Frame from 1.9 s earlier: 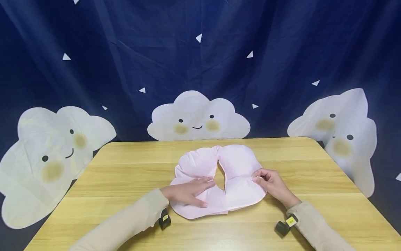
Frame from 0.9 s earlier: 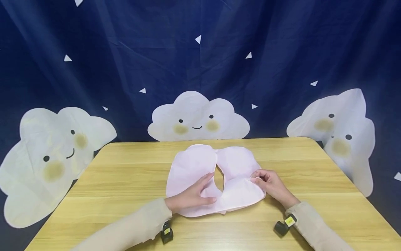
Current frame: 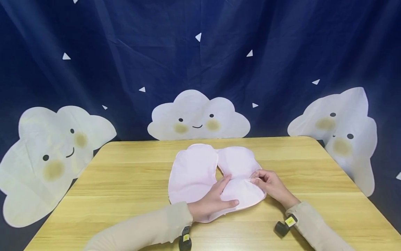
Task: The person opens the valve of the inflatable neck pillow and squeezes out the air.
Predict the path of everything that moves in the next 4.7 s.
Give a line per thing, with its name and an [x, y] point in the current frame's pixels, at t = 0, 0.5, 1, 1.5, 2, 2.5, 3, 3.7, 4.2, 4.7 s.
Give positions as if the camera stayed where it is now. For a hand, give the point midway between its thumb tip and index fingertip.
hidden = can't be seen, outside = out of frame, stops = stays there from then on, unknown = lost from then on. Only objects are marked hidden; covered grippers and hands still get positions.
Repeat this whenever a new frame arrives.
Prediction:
left hand: [234, 188] [240, 191] [244, 191] [245, 192] [245, 193] [244, 195] [243, 193] [242, 192] [235, 182] [242, 160]

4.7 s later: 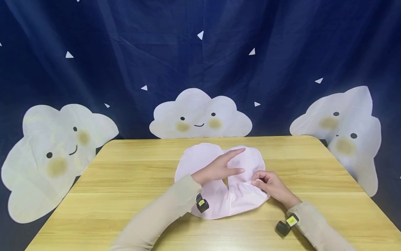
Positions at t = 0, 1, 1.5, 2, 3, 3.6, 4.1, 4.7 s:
left hand: [244, 159] [251, 155] [250, 157] [251, 159] [251, 162] unknown

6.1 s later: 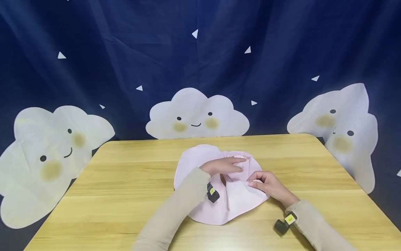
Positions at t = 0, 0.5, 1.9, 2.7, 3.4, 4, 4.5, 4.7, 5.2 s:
left hand: [245, 166] [246, 183] [250, 192] [217, 158] [208, 159] [209, 166] [209, 167] [208, 166] [210, 179]

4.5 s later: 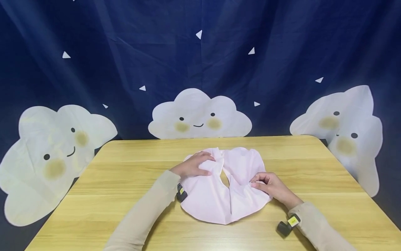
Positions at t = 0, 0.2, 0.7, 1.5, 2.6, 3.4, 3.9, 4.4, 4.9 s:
left hand: [211, 168] [211, 167] [213, 180] [220, 190] [248, 188] [253, 189] unknown

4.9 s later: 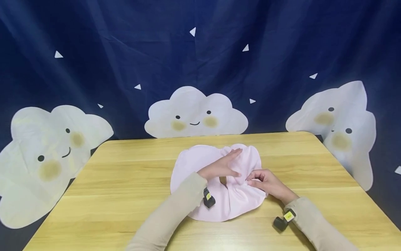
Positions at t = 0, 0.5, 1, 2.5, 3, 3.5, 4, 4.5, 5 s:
left hand: [241, 162] [246, 153] [247, 157] [238, 154] [197, 158] [168, 162] [172, 173] [161, 169] [160, 167]
right hand: [248, 184] [248, 184] [247, 185] [247, 184] [255, 171] [264, 158] [263, 166] stops

